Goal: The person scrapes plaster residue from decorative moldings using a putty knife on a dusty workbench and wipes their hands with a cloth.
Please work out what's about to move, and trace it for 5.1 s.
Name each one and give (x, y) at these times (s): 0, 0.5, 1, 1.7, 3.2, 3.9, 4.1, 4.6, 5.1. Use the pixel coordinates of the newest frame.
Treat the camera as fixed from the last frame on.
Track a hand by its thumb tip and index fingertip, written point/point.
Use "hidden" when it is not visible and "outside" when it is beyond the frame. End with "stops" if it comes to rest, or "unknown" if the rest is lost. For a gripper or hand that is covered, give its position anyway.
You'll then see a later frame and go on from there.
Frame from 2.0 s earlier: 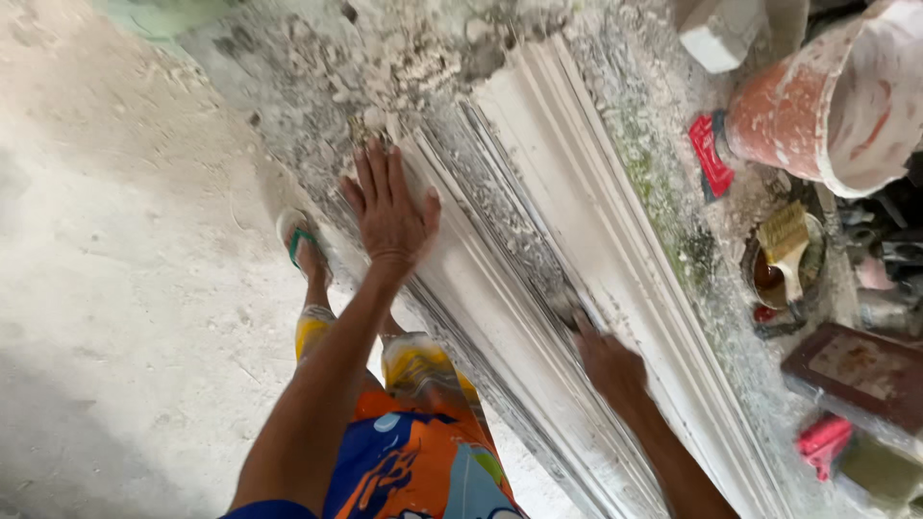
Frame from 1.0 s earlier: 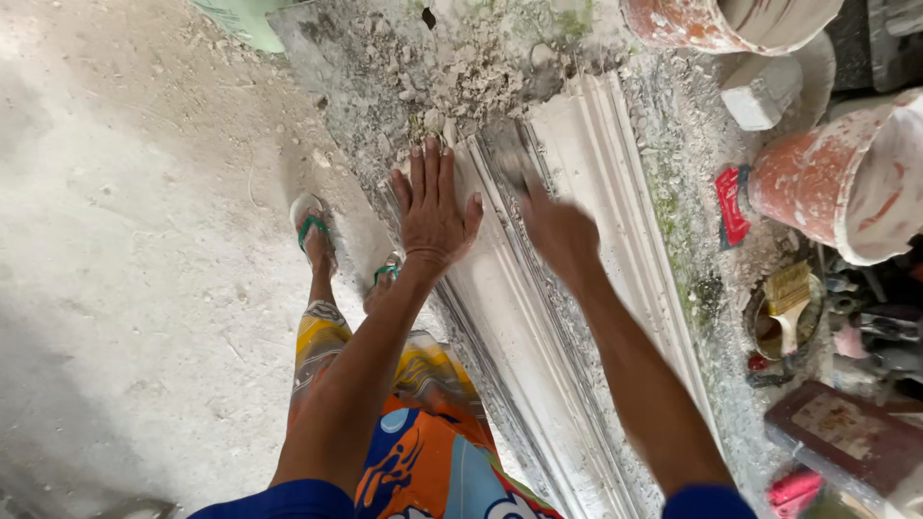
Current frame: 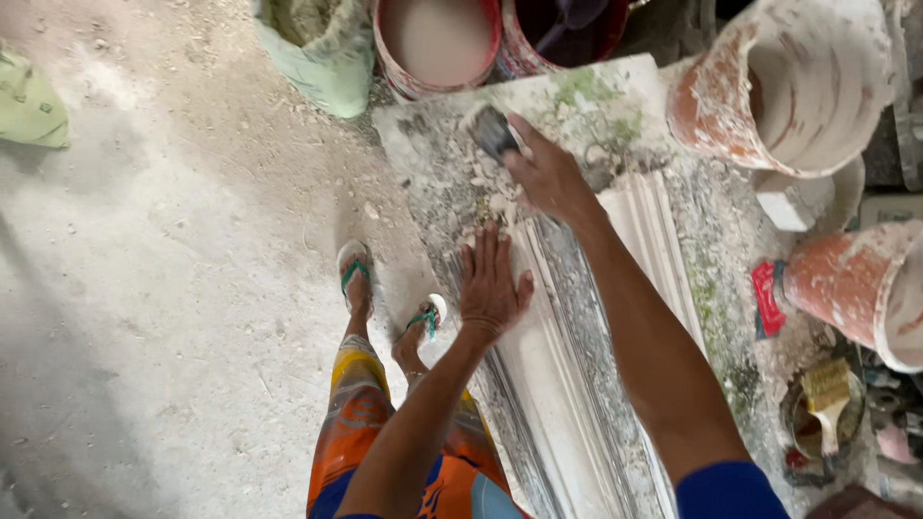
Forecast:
metal putty knife: (500, 140) (455, 138) (416, 121) (375, 91) (612, 345) (589, 296) (597, 309) (597, 338) (628, 436)
left hand: (531, 279)/(508, 239) (538, 290)/(515, 236) (546, 306)/(535, 250) (540, 312)/(533, 252) (525, 328)/(517, 259) (446, 153)/(466, 96) (438, 111)/(451, 60) (585, 177)/(627, 141) (660, 318)/(703, 307)
right hand: (499, 168)/(510, 145) (447, 153)/(464, 147) (462, 168)/(437, 138) (378, 93)/(379, 79) (596, 362)/(588, 364) (564, 285)/(573, 294) (582, 299)/(588, 307) (588, 335)/(587, 342) (610, 431)/(604, 428)

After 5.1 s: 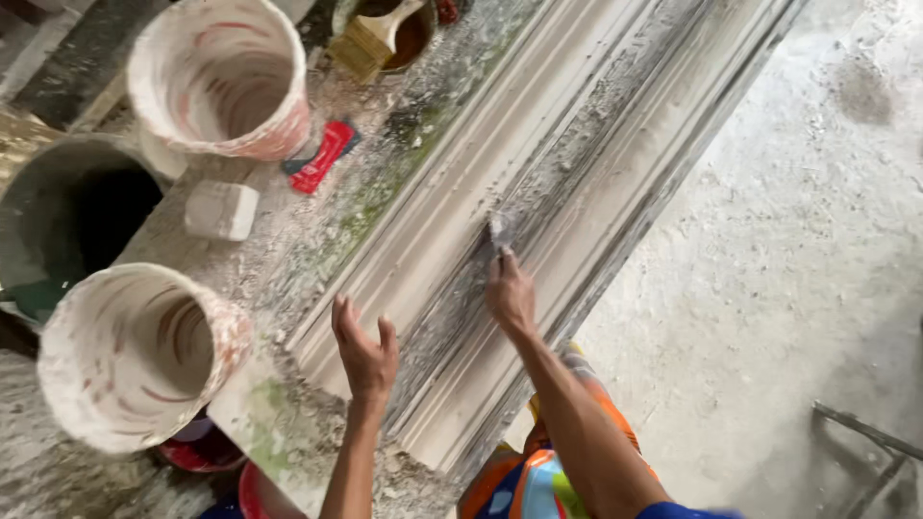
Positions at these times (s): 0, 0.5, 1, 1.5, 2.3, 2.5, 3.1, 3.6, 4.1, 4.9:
metal putty knife: (499, 242) (574, 139) (576, 148) (608, 79) (659, 28) outside outside outside outside outside
left hand: (382, 334)/(349, 313) (445, 188)/(409, 177) (457, 179)/(415, 176) (459, 176)/(412, 171) (552, 51)/(503, 36) outside outside outside outside outside
right hand: (503, 270)/(505, 261) (566, 156)/(567, 150) (576, 159)/(573, 157) (610, 93)/(609, 98) (663, 49)/(665, 48) outside outside outside outside outside

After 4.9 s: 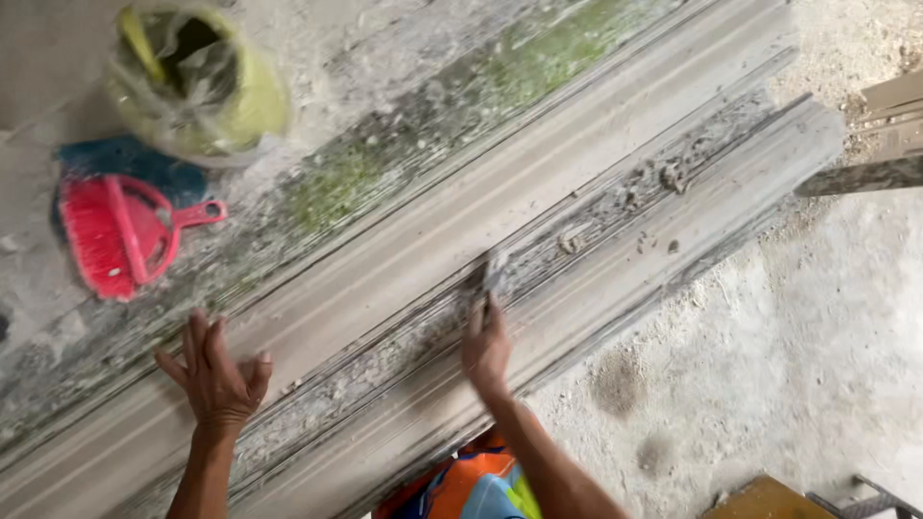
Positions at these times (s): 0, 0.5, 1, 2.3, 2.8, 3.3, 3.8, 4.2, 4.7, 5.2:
metal putty knife: (490, 281) (479, 274) (564, 230) (742, 102) (735, 113) (794, 53) (744, 104) (786, 130) (793, 88) outside
left hand: (269, 359)/(227, 325) (426, 241)/(389, 206) (433, 240)/(392, 202) (439, 245)/(397, 212) (436, 247)/(393, 215) (439, 245)/(393, 216) (440, 289)/(391, 270) (439, 382)/(402, 385) (484, 362)/(450, 381) (489, 344)/(459, 384)
right hand: (491, 316)/(494, 301) (472, 304)/(487, 289) (569, 246)/(574, 242) (745, 144)/(731, 115) (750, 116)/(741, 126) (798, 93)/(800, 94) (745, 124)/(730, 124) (781, 161)/(770, 167) (802, 102)/(816, 119) (749, 9)/outside

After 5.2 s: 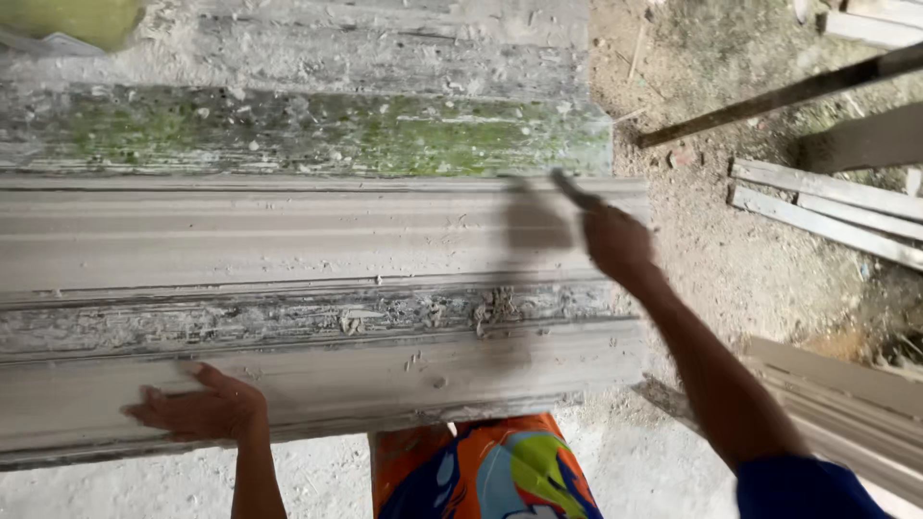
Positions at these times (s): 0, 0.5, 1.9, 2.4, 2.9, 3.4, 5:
metal putty knife: (575, 195) (691, 213) (302, 173) (333, 174) (275, 179) outside outside
left hand: (194, 381)/(145, 402) (196, 390)/(142, 415) (202, 370)/(151, 396) (218, 362)/(152, 394) (11, 405)/outside outside outside
right hand: (595, 229)/(562, 185) (696, 242)/(708, 241) (343, 180)/(343, 170) (358, 178)/(353, 168) (290, 185)/(254, 177) outside outside

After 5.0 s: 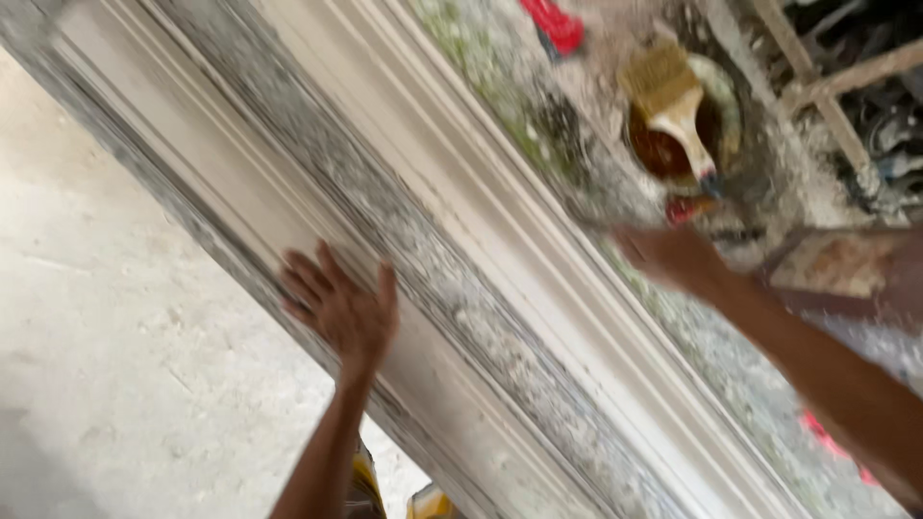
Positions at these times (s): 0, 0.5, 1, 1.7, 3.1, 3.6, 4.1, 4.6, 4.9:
metal putty knife: (601, 228) outside (466, 43) outside (338, 372) (227, 341) (85, 109) (72, 117) (96, 100)
left hand: (389, 268)/(317, 248) (389, 278)/(325, 252) (222, 91)/(147, 80) (215, 85)/(152, 82) outside (77, 386)/(21, 360) outside outside outside/(10, 344)
right hand: (609, 239)/(596, 215) outside (477, 59)/(491, 59) outside (334, 413)/(344, 408) (206, 360)/(227, 324) (89, 136)/(124, 136) (72, 154)/(109, 158) (101, 131)/(126, 120)

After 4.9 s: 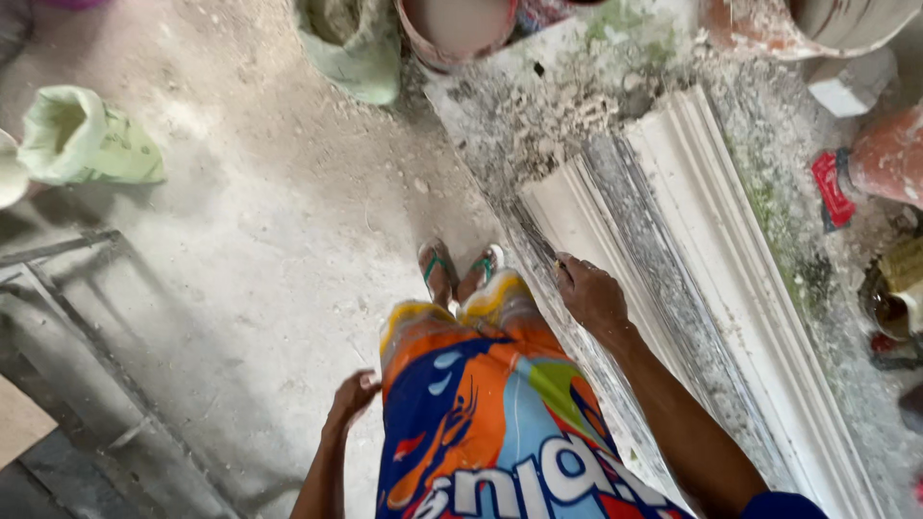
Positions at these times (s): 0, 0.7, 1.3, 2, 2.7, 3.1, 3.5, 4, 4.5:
metal putty knife: (548, 254) (522, 211) (570, 291) (563, 278) (499, 282) (459, 296) (538, 237) (641, 385) (623, 379)
left hand: (396, 388)/(384, 376) (411, 439)/(405, 432) (367, 247)/(358, 238) (528, 154)/(541, 152) (576, 166)/(590, 170) (588, 228)/(606, 231) (589, 233)/(611, 231) stops
right hand: (563, 285)/(563, 269) (542, 257)/(541, 248) (577, 319)/(566, 317) (558, 299)/(556, 298) (494, 291)/(493, 291) (444, 281)/(450, 300) (543, 219)/(530, 233) (641, 377)/(623, 360) (617, 378)/(607, 365)

